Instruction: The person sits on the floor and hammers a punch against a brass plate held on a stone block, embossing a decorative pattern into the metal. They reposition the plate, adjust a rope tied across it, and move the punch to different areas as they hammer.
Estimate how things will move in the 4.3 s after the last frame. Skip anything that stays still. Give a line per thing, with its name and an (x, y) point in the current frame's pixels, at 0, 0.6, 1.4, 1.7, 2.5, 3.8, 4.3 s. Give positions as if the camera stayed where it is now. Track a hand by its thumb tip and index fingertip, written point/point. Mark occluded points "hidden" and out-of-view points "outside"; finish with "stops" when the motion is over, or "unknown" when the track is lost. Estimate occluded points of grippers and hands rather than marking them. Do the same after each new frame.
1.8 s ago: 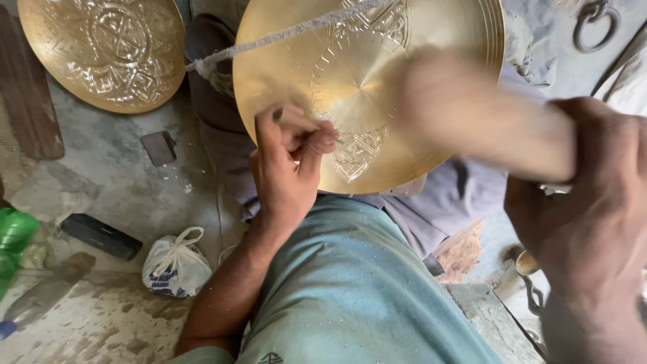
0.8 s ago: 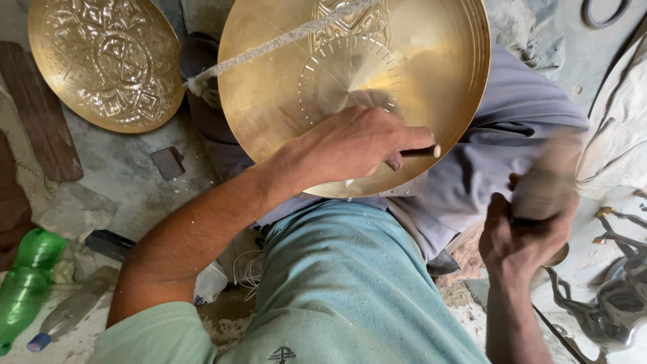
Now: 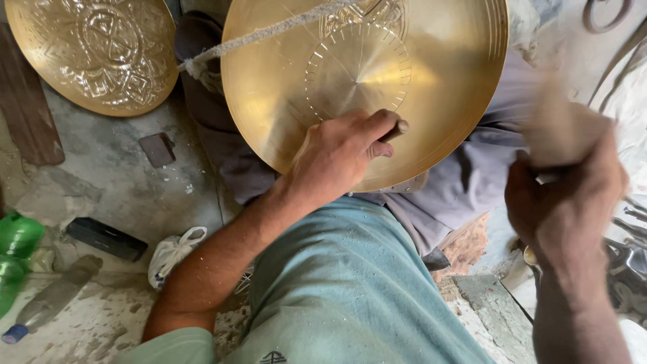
large brass plate: (362, 76) (362, 76) (362, 76) (362, 76) (362, 76) (369, 62) (409, 78)
wooden mallet stick: (561, 136) (458, 123) (504, 125) (561, 99) (462, 114) (493, 188) (410, 209)
metal punch: (391, 131) (384, 130) (374, 128) (319, 135) hidden hidden (273, 123)
left hand: (394, 144)/(397, 124) (363, 151)/(354, 153) (379, 138)/(369, 120) (343, 137)/(323, 128) (356, 141)/(346, 130) (255, 84)/(242, 74) (283, 104)/(277, 100)
right hand: (522, 167)/(543, 119) (518, 132)/(510, 82) (569, 156)/(556, 105) (565, 145)/(569, 104) (530, 121)/(512, 83) (463, 188)/(482, 179) (405, 214)/(427, 185)

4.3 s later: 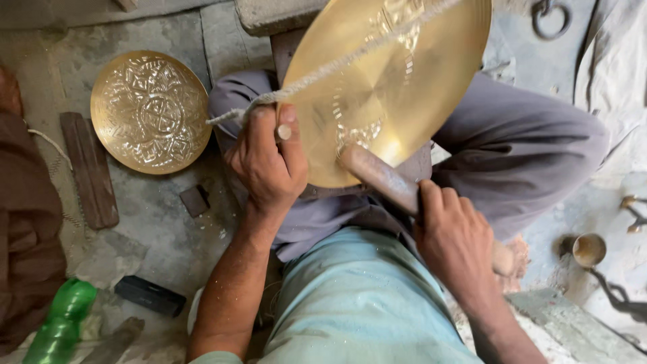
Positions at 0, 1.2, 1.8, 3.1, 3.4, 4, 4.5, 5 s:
large brass plate: (382, 81) (330, 93) (299, 90) (327, 91) stops
wooden mallet stick: (420, 204) (436, 205) (436, 205) (436, 205) (436, 205) (436, 205) (406, 216) (463, 171)
metal punch: (284, 132) (201, 153) (182, 151) hidden hidden (201, 144) (214, 73) outside
knotted white rope: (344, 61) (300, 69) (312, 102) (344, 197) (348, 196) (324, 103) (337, 98) (337, 98)
left hand: (289, 114)/(285, 117) (221, 143)/(218, 138) (215, 138)/(206, 138) (301, 211)/(287, 189) (301, 224)/(291, 209) (215, 143)/(195, 128) (248, 76)/(226, 69) (367, 25)/outside
right hand: (419, 215)/(431, 183) (411, 137)/(417, 134) (363, 20)/(383, 20) (430, 162)/(422, 119) (416, 166)/(411, 151) (427, 103)/(438, 82) (413, 178)/(412, 160) (442, 198)/(470, 180)

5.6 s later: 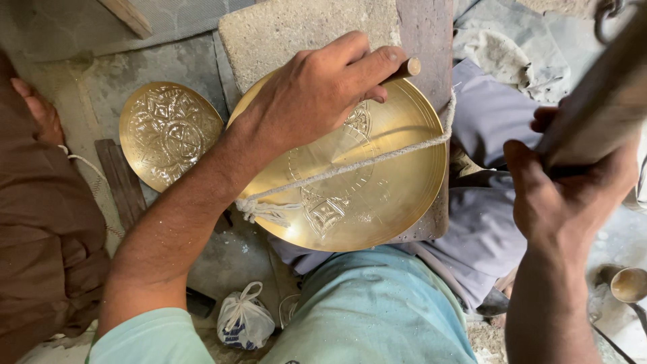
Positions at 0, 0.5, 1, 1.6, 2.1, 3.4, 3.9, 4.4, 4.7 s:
wooden mallet stick: (596, 116) (571, 122) (544, 115) (557, 121) (501, 117) (554, 144) (553, 142) (553, 133) (541, 146)
metal punch: (400, 72) (400, 79) (400, 80) (398, 83) (396, 81) (388, 85) (390, 87) (389, 86) (396, 87)
left hand: (381, 92)/(398, 60) (369, 89)/(392, 71) (366, 88)/(388, 72) (367, 88)/(389, 69) (367, 95)/(387, 68) (369, 100)/(389, 71) (365, 100)/(384, 76) (363, 101)/(379, 77) (358, 93)/(383, 79)
right hand: (520, 149)/(571, 114) (515, 146)/(559, 109) (538, 162)/(554, 125) (515, 154)/(554, 114) (515, 148)/(539, 108) (499, 148)/(550, 108) (500, 157)/(527, 129) (499, 148)/(553, 111) (502, 151)/(519, 133)

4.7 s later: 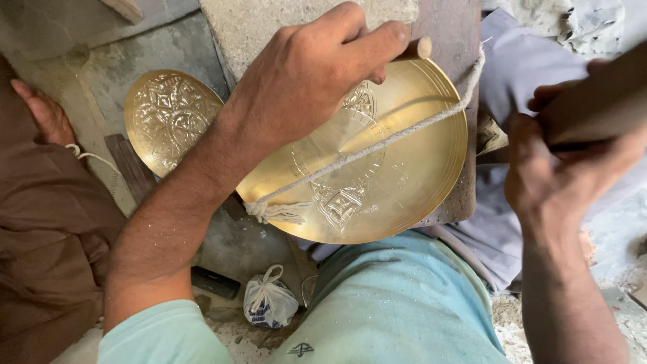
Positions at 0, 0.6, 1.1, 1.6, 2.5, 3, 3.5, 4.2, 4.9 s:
large brass plate: (346, 148) (346, 148) (346, 148) (346, 148) (346, 148) (356, 135) (354, 133) (360, 140) (360, 140)
wooden mallet stick: (596, 106) (526, 80) (526, 83) (544, 78) (515, 129) (563, 79) (586, 79) outside outside
metal punch: (411, 50) (408, 48) (402, 49) (407, 51) outside hidden hidden (423, 7) (424, 16)
left hand: (366, 61)/(395, 40) (365, 60)/(388, 45) (364, 63)/(391, 37) (367, 60)/(393, 37) outside unknown
right hand: (543, 116)/(566, 93) (539, 130)/(590, 81) (563, 141)/(593, 93) (556, 134)/(598, 91) (483, 180)/(509, 144) (478, 144)/(521, 111) (509, 139)/(546, 113) (601, 102)/outside (615, 68)/outside

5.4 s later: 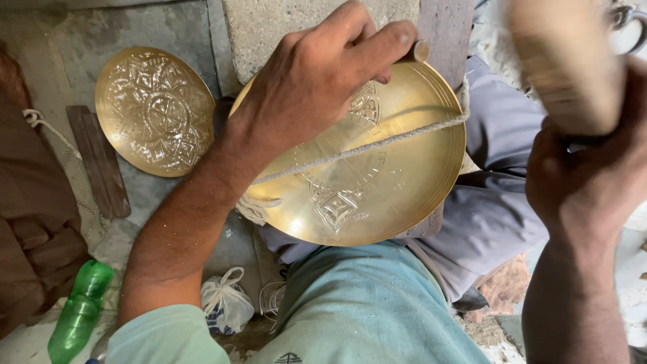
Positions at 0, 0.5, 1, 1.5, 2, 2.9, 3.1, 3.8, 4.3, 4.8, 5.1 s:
wooden mallet stick: (574, 81) (622, 102) (628, 103) (550, 82) (540, 91) (553, 86) (523, 85) (600, 102) (568, 92) (546, 85) (588, 83)
metal punch: (411, 53) (405, 53) (401, 55) (398, 53) (392, 62) (388, 58) (397, 57) (409, 57) (415, 61) stops
left hand: (371, 59)/(402, 40) (378, 64)/(402, 35) (372, 66)/(402, 36) (375, 69)/(398, 35) (363, 68)/(389, 47) (360, 68)/(389, 45) (364, 70)/(393, 48) (366, 65)/(399, 36) (364, 70)/(399, 43) (365, 71)/(395, 54) (361, 74)/(397, 46)
right hand: (565, 132)/(589, 87) (555, 119)/(598, 71) (555, 117)/(610, 77) (554, 126)/(588, 78) (558, 130)/(599, 78) (559, 137)/(588, 85) (567, 134)/(573, 92) (555, 114)/(603, 71) (571, 133)/(586, 112) (559, 127)/(565, 115) (566, 134)/(581, 118)

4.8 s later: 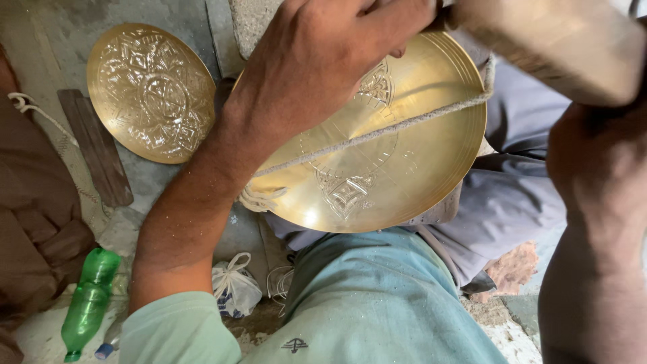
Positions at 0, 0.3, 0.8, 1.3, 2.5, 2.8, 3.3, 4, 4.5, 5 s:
wooden mallet stick: (571, 51) (619, 46) (646, 73) (623, 65) outside outside outside outside outside outside
metal punch: (438, 20) (433, 21) (439, 26) (435, 21) (327, 6) (330, 6) (336, 5) outside (344, 5) outside
left hand: (378, 35)/(414, 13) (374, 38)/(418, 3) (391, 32)/(424, 9) (375, 34)/(414, 8) (354, 8)/(331, 0) (356, 7)/(341, 2) (362, 7)/(336, 1) (362, 7)/outside (363, 6)/outside (359, 5)/outside
right hand: (583, 97)/(591, 83) (591, 105)/(609, 86) (597, 103)/(605, 85) (582, 112)/(620, 71) outside outside outside outside outside outside

